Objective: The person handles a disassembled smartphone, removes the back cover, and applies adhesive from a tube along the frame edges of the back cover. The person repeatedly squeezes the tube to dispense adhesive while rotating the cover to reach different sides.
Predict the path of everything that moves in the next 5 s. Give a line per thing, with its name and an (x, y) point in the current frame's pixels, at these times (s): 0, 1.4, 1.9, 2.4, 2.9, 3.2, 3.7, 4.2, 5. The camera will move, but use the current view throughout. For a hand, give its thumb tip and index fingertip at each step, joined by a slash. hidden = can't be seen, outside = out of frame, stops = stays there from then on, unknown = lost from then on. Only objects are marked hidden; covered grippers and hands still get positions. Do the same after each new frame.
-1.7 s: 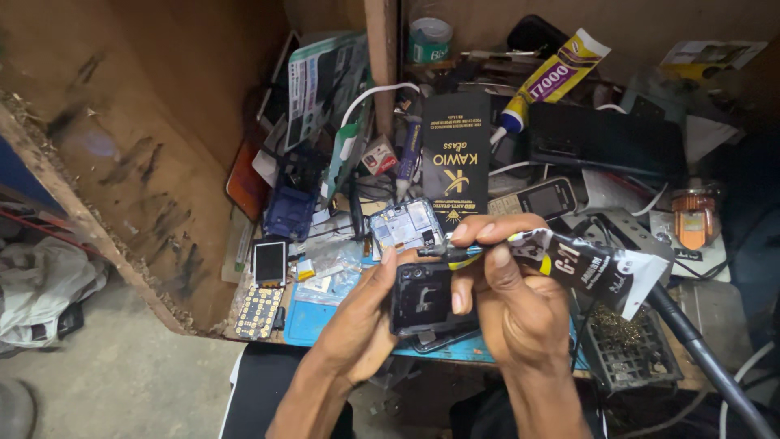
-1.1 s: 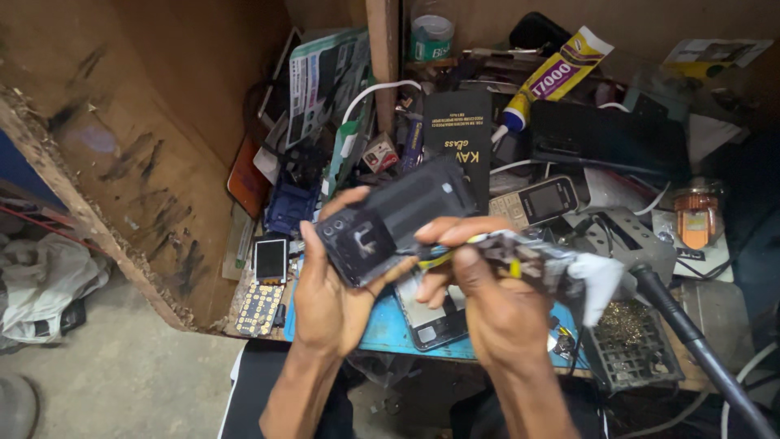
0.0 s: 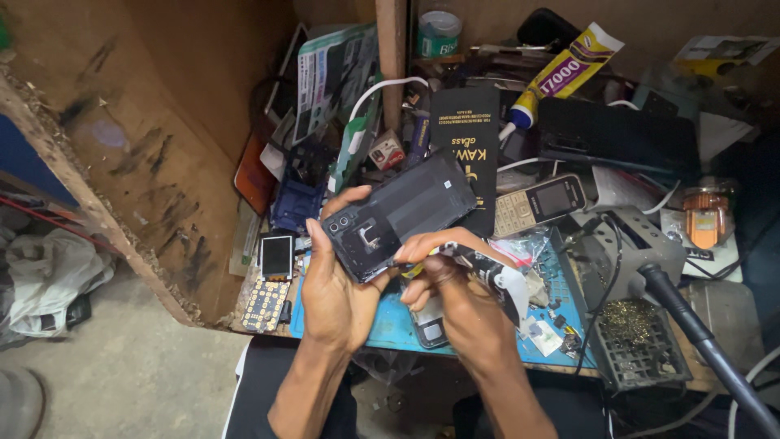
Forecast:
black smartphone back cover: (399, 216) (412, 223) (413, 226) (414, 227) (412, 230) (409, 233) (404, 231) (401, 232) (412, 242)
black and white glue tube: (487, 271) (493, 277) (476, 287) (481, 285) (509, 273) (577, 258) (577, 258) (563, 262) (586, 272)
left hand: (304, 222)/(359, 193) (313, 220)/(373, 199) (314, 219)/(375, 199) (315, 219)/(375, 199) (315, 217)/(375, 200) (313, 218)/(374, 203) (307, 218)/(367, 201) (305, 219)/(366, 201) (315, 216)/(378, 209)
right hand: (422, 254)/(408, 259) (439, 247)/(424, 254) (432, 255)/(416, 260) (441, 252)/(422, 256) (462, 241)/(444, 246) (518, 223)/(504, 224) (519, 224)/(510, 222) (515, 225)/(501, 226) (536, 221)/(525, 216)

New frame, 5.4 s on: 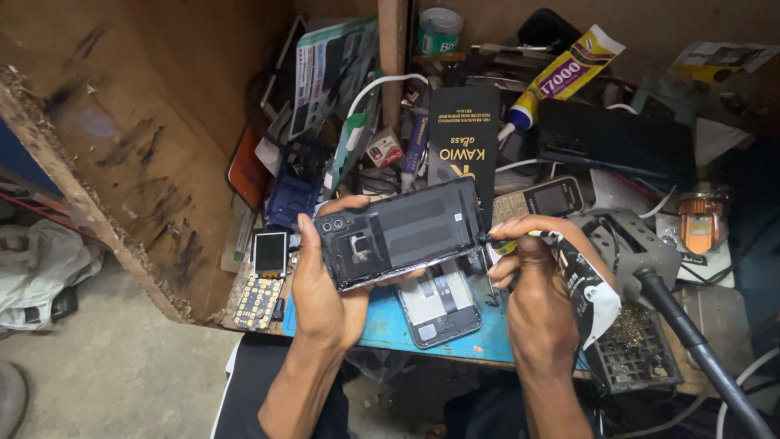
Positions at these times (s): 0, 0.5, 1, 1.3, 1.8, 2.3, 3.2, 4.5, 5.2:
black smartphone back cover: (400, 234) (407, 247) (402, 240) (410, 250) (406, 247) (418, 264) (422, 264) (418, 252) (412, 249)
black and white glue tube: (578, 276) (580, 281) (576, 282) (582, 281) (584, 279) (583, 280) (557, 275) (593, 269) (596, 275)
left hand: (300, 218)/(360, 203) (306, 214)/(369, 210) (303, 215)/(363, 207) (312, 214)/(376, 212) (306, 216)/(369, 212) (330, 215)/(394, 226) (341, 218)/(400, 224) (322, 217)/(380, 218) (311, 215)/(365, 214)
right hand: (522, 230)/(514, 224) (522, 229)/(521, 218) (526, 230)/(516, 229) (535, 226)/(525, 223) (532, 228)/(525, 224) (527, 226)/(528, 223) (500, 220)/(489, 220) (544, 215)/(539, 213) (540, 218)/(535, 218)

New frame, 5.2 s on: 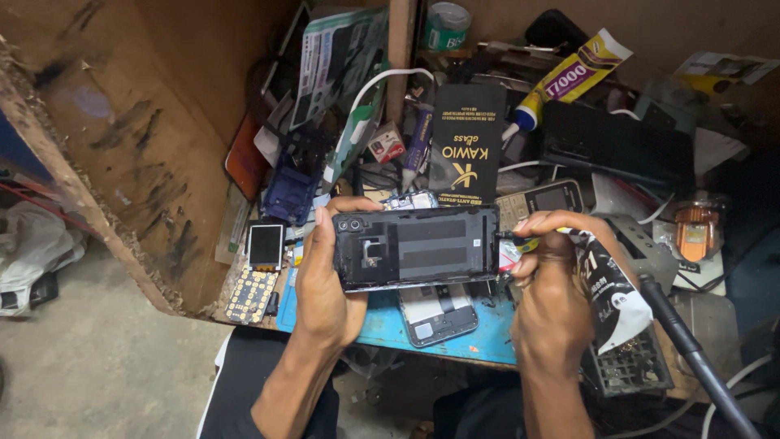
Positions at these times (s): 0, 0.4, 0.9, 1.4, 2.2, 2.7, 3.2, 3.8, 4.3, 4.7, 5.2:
black smartphone back cover: (416, 248) (421, 252) (407, 250) (413, 254) (406, 252) (397, 240) (404, 250) (417, 263) (417, 264) (417, 260) (410, 264)
black and white glue tube: (602, 280) (608, 282) (562, 287) (609, 279) (581, 288) (587, 284) (590, 290) (600, 294) (591, 287) (581, 285) (506, 298)
left hand: (314, 208)/(370, 210) (321, 209)/(376, 215) (310, 207)/(363, 211) (314, 208)/(370, 213) (310, 207)/(365, 208) (298, 208)/(350, 204) (307, 208)/(361, 210) (325, 210)/(379, 220) (326, 211)/(380, 221) (331, 211)/(390, 219) (342, 215)/(398, 228)
right hand: (548, 221)/(543, 221) (555, 219)/(553, 218) (531, 222)/(514, 222) (550, 228)/(533, 227) (532, 233)/(514, 233) (524, 239)/(508, 240) (533, 234)/(517, 229) (535, 234)/(527, 232) (541, 227)/(530, 230) (519, 230)/(506, 227) (459, 243)/(444, 233)

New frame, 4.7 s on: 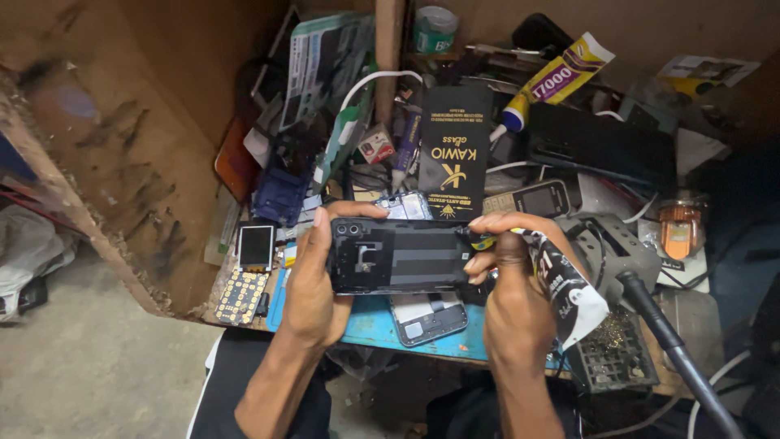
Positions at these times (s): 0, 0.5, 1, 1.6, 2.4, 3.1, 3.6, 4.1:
black smartphone back cover: (402, 256) (395, 260) (391, 262) (390, 265) (391, 265) stops
black and white glue tube: (562, 278) (488, 292) (476, 295) (476, 300) (471, 297) (469, 298) (458, 303) (465, 296)
left hand: (316, 209)/(375, 216) (327, 212)/(384, 225) (331, 217)/(377, 231) (337, 225)/(375, 243) (335, 222)/(371, 242) (311, 230)/(374, 239) (306, 237)/(375, 241) (313, 238)/(380, 247)
right hand: (501, 225)/(489, 222) (442, 239)/(427, 229) (426, 242)/(412, 234) (430, 241)/(418, 241) (431, 240)/(417, 241) (424, 242)/(410, 236) (411, 244)/(394, 241) (415, 239)/(402, 240)

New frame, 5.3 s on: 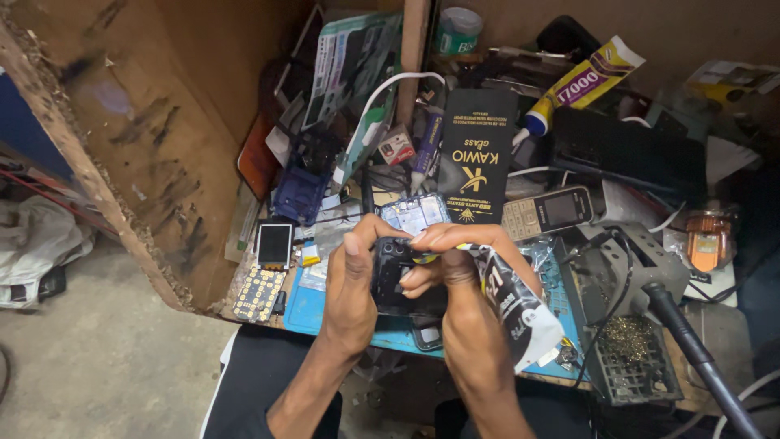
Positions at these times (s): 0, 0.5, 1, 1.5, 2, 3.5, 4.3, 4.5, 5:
black smartphone back cover: (414, 279) (425, 278) (430, 273) (443, 254) (437, 212) (440, 240) (394, 207) stops
black and white glue tube: (508, 296) (525, 287) (528, 292) (581, 317) (615, 296) (581, 274) (555, 340) (537, 341) (519, 346)
left hand: (348, 236)/(405, 252) (375, 232)/(397, 253) (372, 231)/(398, 249) (354, 229)/(384, 221) (346, 236)/(371, 202) (387, 249)/(455, 223) (353, 221)/(423, 194) (352, 221)/(423, 195) (352, 226)/(425, 203)
right hand: (450, 246)/(438, 247) (471, 238)/(454, 233) (477, 242)/(459, 234) (549, 244)/(541, 224) (601, 246)/(637, 210) (562, 247)/(539, 200) (486, 295)/(469, 284) (479, 298)/(461, 297) (463, 297)/(449, 301)

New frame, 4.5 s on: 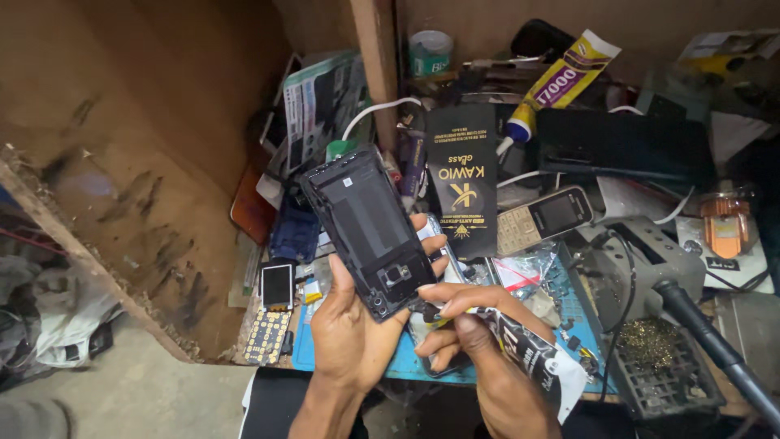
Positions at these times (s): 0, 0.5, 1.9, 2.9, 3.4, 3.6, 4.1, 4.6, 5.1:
black and white glue tube: (528, 350) (510, 356) (495, 363) (523, 360) (533, 350) (522, 354) (517, 361) (520, 358) (556, 355)
right hand: (465, 311)/(448, 312) (448, 313)/(437, 317) (434, 320)/(427, 330) (464, 307)/(453, 311) (469, 303)/(460, 305) (468, 305)/(458, 310) (460, 309)/(454, 315) (462, 311)/(452, 319) (493, 303)/(486, 306)

